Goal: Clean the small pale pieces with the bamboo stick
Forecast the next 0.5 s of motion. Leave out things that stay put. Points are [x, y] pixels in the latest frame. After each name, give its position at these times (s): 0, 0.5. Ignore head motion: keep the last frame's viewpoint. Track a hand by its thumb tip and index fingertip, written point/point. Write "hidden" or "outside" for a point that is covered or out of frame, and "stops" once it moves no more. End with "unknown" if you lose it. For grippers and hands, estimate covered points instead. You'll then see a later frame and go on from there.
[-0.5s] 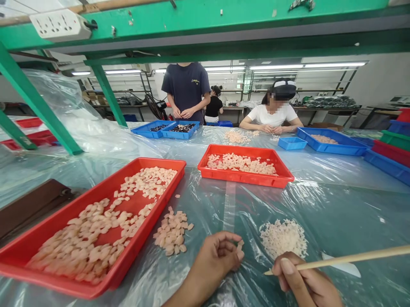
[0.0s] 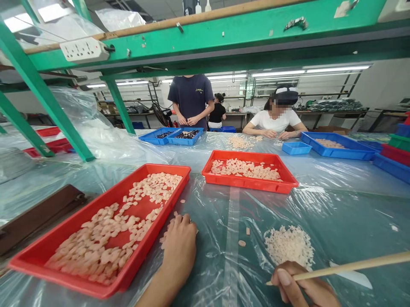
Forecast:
left hand: [193, 228]/[197, 237] [259, 272]/[257, 261]

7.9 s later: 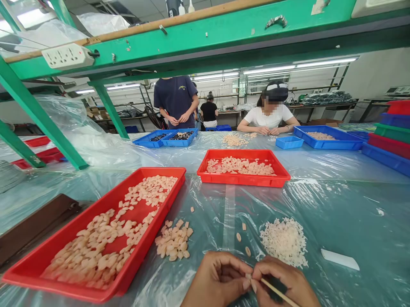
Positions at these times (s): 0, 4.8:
bamboo stick: [279, 293] [333, 286]
small pale oval piece: [249, 278] [243, 254]
left hand: [259, 283]/[254, 277] [228, 254]/[232, 256]
right hand: [258, 279]/[254, 290] [258, 264]/[250, 271]

